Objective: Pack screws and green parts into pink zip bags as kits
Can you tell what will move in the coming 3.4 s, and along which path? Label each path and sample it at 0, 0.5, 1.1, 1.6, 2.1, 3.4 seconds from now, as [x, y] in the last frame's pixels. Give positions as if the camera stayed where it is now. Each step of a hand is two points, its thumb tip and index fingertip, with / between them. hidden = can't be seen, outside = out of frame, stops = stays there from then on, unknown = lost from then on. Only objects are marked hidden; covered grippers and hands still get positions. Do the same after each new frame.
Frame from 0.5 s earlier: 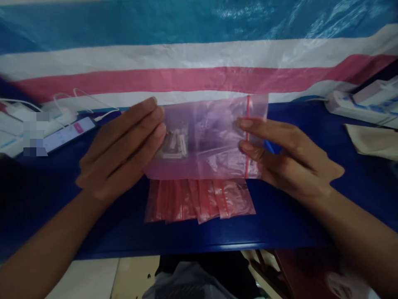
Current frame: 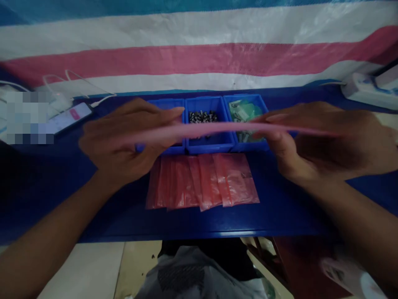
pink zip bag with parts: [208, 129] [192, 142] [161, 126] [170, 130] hidden [168, 133]
pink zip bag with parts: [229, 179] [229, 179] [229, 179] [229, 179] [219, 180] [162, 83]
left hand: [187, 136]/[170, 130] [200, 140]/[187, 157] [157, 118]/[154, 93] [165, 130]/[179, 126] unknown
right hand: [265, 132]/[255, 138] [228, 152]/[215, 160] [233, 142]/[221, 150] [217, 174]/[228, 179] [213, 173]/[234, 180] [180, 242]/[154, 198]

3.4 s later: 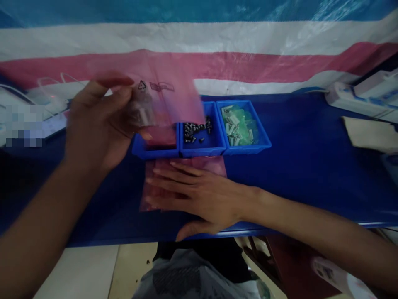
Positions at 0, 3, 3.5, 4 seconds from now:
pink zip bag with parts: [155, 91] [200, 106] [204, 137] [211, 120]
right hand: [173, 244]/[148, 202] [255, 134]/[254, 134] [248, 117]/[276, 142] [237, 198]/[211, 147]

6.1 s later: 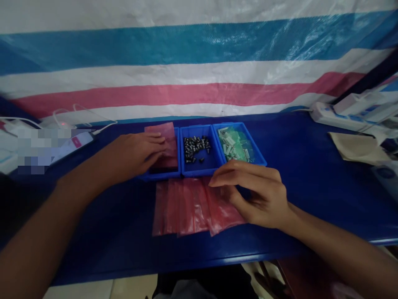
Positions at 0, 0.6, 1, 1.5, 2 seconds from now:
pink zip bag with parts: [223, 208] [223, 208] [219, 210] [230, 203] [202, 178]
left hand: [158, 151]/[167, 153] [163, 159]/[181, 150] [193, 179]/[192, 152] [194, 180]/[202, 178] [193, 188]/[189, 179]
right hand: [225, 182]/[211, 190] [221, 184]/[207, 195] [207, 204]/[201, 187] [228, 189]/[223, 201] [230, 181]/[214, 181]

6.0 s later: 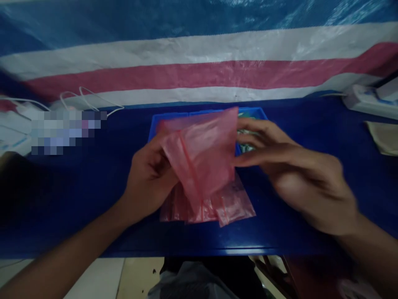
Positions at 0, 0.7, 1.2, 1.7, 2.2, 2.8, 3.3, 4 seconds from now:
pink zip bag with parts: [202, 156] [167, 137] [170, 138] [172, 136] [171, 132] stops
pink zip bag with parts: [231, 202] [231, 202] [231, 202] [231, 202] [233, 195] [234, 206] [218, 152] [223, 132]
right hand: [268, 172]/[228, 171] [232, 165]/[220, 168] [218, 191]/[225, 195] [196, 250]/[179, 201] [221, 187]/[241, 195] [254, 211]/[289, 232] [235, 175]/[278, 156] [266, 147]/[275, 144]

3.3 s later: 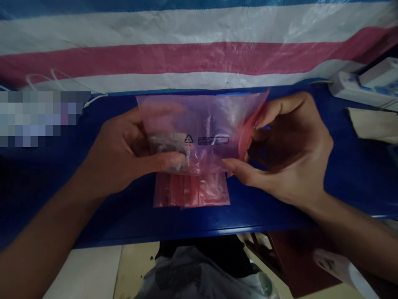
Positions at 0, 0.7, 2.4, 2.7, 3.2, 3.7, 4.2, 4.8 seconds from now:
pink zip bag with parts: [202, 135] [207, 112] hidden [211, 111] [224, 119] [199, 141] [199, 165] [196, 158]
left hand: [186, 158]/[182, 110] [171, 126]/[149, 134] unknown
right hand: [221, 159]/[262, 137] [251, 128]/[259, 123] unknown

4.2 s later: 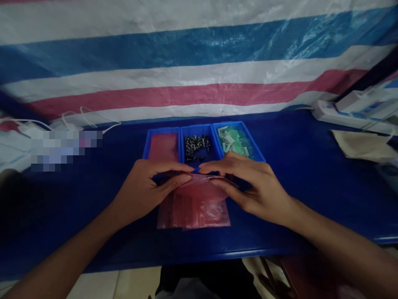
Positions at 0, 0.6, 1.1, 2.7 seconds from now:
pink zip bag with parts: [200, 186] [197, 179] [162, 148] hidden
pink zip bag with parts: [207, 213] [207, 213] [207, 213] [209, 148]
left hand: [193, 174]/[194, 170] [190, 177]/[189, 168] [162, 138]/[150, 116] [205, 167]/[193, 154]
right hand: [212, 179]/[197, 171] [214, 176]/[212, 178] [216, 175]/[205, 177] unknown

